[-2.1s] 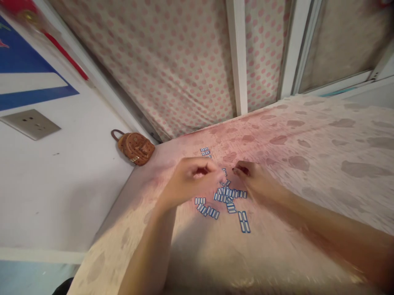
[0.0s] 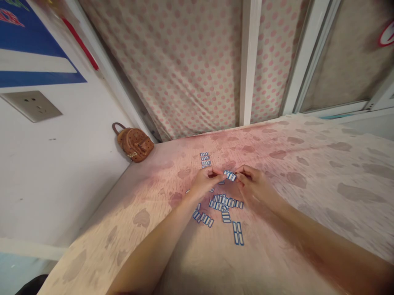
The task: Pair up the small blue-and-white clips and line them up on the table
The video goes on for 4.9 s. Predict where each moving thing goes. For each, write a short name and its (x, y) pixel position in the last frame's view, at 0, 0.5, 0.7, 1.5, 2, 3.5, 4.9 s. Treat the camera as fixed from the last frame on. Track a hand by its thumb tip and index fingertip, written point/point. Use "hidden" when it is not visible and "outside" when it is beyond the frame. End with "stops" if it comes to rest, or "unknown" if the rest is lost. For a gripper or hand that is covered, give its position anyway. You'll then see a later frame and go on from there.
blue-and-white striped clip: (230, 175) (228, 174) (228, 174) (229, 171) (229, 172) (199, 171) (217, 178)
left hand: (228, 176)/(222, 176) (228, 175)/(221, 174) (229, 175)/(224, 170) (227, 170)/(227, 174) (228, 171)/(227, 175) (194, 170)/(195, 172) (212, 178)/(214, 180)
right hand: (236, 174)/(237, 180) (235, 172)/(236, 179) (235, 175)/(236, 180) (235, 177)/(228, 171) (236, 173)/(237, 180) (225, 177)/(221, 174) (226, 177)/(231, 180)

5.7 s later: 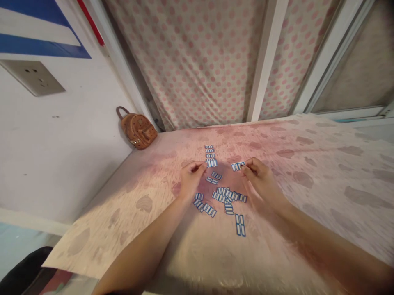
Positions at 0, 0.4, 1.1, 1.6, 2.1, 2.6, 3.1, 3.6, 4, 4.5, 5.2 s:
blue-and-white striped clip: (212, 163) (214, 168) (218, 177) stops
blue-and-white striped clip: (238, 166) (248, 162) (239, 178) (233, 177) stops
blue-and-white striped clip: (216, 176) (233, 176) (226, 168) (217, 168) (215, 168) (216, 169) (216, 170) (226, 177) (228, 177) stops
long blue-and-white clip: (241, 225) (241, 225) (241, 225) (240, 223) (240, 199) (250, 178) stops
blue-and-white striped clip: hidden hidden (234, 196) (234, 196) (234, 196) (234, 196) (228, 193) (231, 179) stops
left hand: (208, 164)/(209, 167) (228, 173)/(228, 177) (224, 167)/(223, 170) (214, 167)/(213, 170) (213, 167)/(211, 170) (213, 168)/(213, 172) (213, 168)/(212, 171) (224, 175)/(224, 178) (227, 177)/(228, 179) (230, 180)/(231, 182) (230, 180)/(231, 182)
right hand: (244, 166)/(245, 171) (249, 162)/(250, 167) (235, 175)/(238, 178) (244, 225)/(243, 219) (241, 192)/(237, 191) (235, 198)/(235, 193) (235, 194)/(231, 192) (237, 179)/(238, 185) stops

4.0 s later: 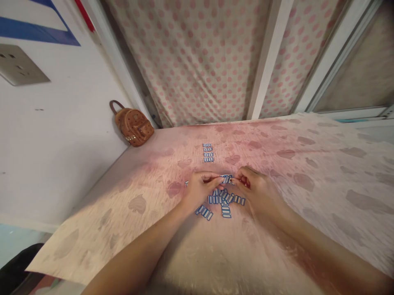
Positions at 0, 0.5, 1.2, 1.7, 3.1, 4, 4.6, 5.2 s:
blue-and-white striped clip: (226, 179) (228, 179) (228, 179) (228, 178) (216, 170) (225, 179) (224, 177) (218, 173)
left hand: (225, 178)/(226, 180) (227, 182)/(229, 183) (228, 181)/(229, 183) (225, 179)/(227, 181) (212, 169)/(213, 173) (223, 179)/(224, 182) (221, 176)/(222, 180) (214, 173)/(216, 176)
right hand: (236, 179)/(240, 184) (235, 179)/(240, 186) (235, 179)/(239, 185) (233, 179)/(233, 185) (237, 176)/(233, 179) (233, 180)/(237, 186) (236, 174)/(238, 180) (235, 184)/(234, 182)

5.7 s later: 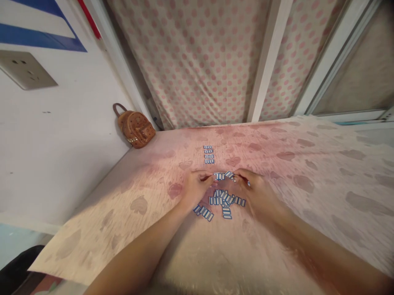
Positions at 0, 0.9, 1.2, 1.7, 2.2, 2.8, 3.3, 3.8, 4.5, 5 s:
blue-and-white striped clip: (219, 176) (225, 182) (226, 180) (218, 171) (214, 169) (221, 177) (226, 180) stops
blue-and-white striped clip: (241, 202) (241, 202) (241, 202) (241, 202) (237, 202) (228, 178) stops
left hand: (216, 176)/(218, 179) (225, 182)/(226, 185) (224, 179)/(224, 182) (216, 171)/(215, 174) (210, 169)/(211, 171) (219, 178)/(221, 179) (224, 181)/(226, 184) (226, 182)/(227, 184) (224, 179)/(225, 181) (223, 179)/(224, 180)
right hand: (238, 177)/(233, 182) (232, 183)/(237, 189) (230, 186)/(229, 176) (236, 184)/(240, 184) (241, 203)/(242, 202) (237, 180)/(240, 189) (235, 183)/(241, 191) (235, 183)/(241, 191) (232, 185)/(225, 174) (232, 183)/(224, 175)

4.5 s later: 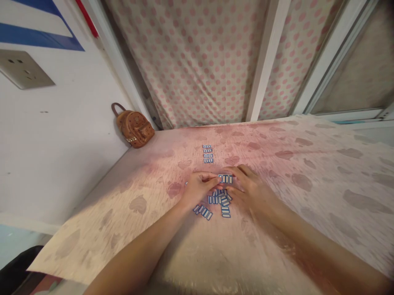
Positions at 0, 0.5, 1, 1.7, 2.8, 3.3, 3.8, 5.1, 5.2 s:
blue-and-white striped clip: (225, 179) (225, 177) (224, 178) (212, 169) (223, 179) (223, 177) (223, 176) (210, 166) (210, 166)
blue-and-white striped clip: (220, 193) (220, 193) (220, 193) (219, 193) (226, 180) (226, 177) (226, 176) hidden hidden
left hand: (223, 178)/(223, 180) (222, 178)/(222, 179) (221, 177)/(221, 178) (209, 168)/(210, 169) (222, 179)/(222, 180) (222, 176)/(222, 179) (221, 176)/(221, 178) (205, 164)/(204, 167) (206, 164)/(204, 166)
right hand: (231, 184)/(224, 174) (230, 182)/(223, 175) (230, 182)/(223, 174) (227, 191)/(227, 193) (233, 180)/(238, 186) (230, 183)/(225, 172) (229, 181)/(226, 176) (238, 172)/(235, 176) (238, 173)/(235, 176)

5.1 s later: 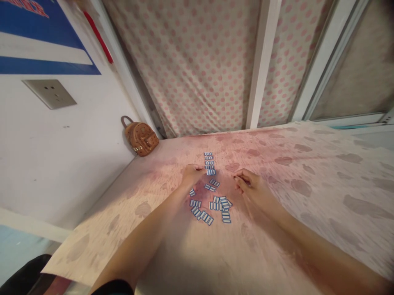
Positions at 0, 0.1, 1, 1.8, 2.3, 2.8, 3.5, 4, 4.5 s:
blue-and-white striped clip: (214, 183) (214, 183) (214, 183) (212, 173) (216, 179) (222, 182) stops
blue-and-white striped clip: (220, 200) (220, 200) (220, 200) (220, 200) (226, 186) (225, 182) stops
left hand: (206, 171)/(205, 173) (207, 170)/(206, 173) (204, 170)/(202, 172) (208, 172)/(208, 171) (214, 178)/(214, 178) (221, 182)/(222, 182) stops
right hand: (236, 178)/(234, 181) (236, 178)/(234, 182) (237, 180)/(234, 182) (227, 198)/(223, 197) (232, 183)/(231, 186) (231, 183)/(235, 188) (229, 185)/(233, 190) (227, 189)/(225, 175) (230, 186)/(226, 182)

